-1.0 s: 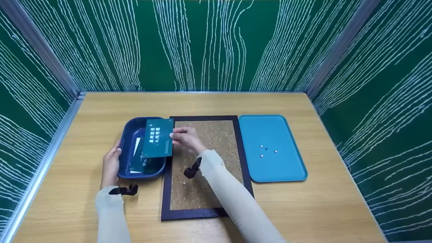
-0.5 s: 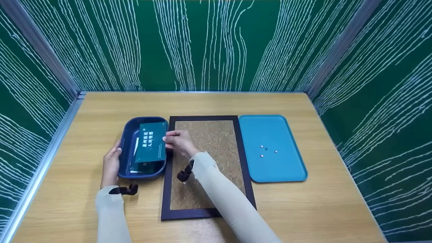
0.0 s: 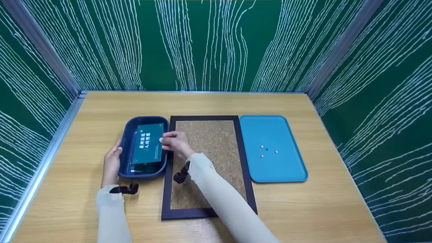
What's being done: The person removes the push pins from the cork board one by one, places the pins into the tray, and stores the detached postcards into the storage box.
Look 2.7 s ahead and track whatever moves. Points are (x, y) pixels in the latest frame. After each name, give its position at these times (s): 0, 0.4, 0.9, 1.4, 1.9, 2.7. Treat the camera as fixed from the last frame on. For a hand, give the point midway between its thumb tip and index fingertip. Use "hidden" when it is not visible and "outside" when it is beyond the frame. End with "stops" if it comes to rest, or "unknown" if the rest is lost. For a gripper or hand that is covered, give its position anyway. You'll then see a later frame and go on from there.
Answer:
teal postcard with white Chinese text: (148, 144) (147, 145) (145, 146) (145, 146) (144, 155) (144, 155)

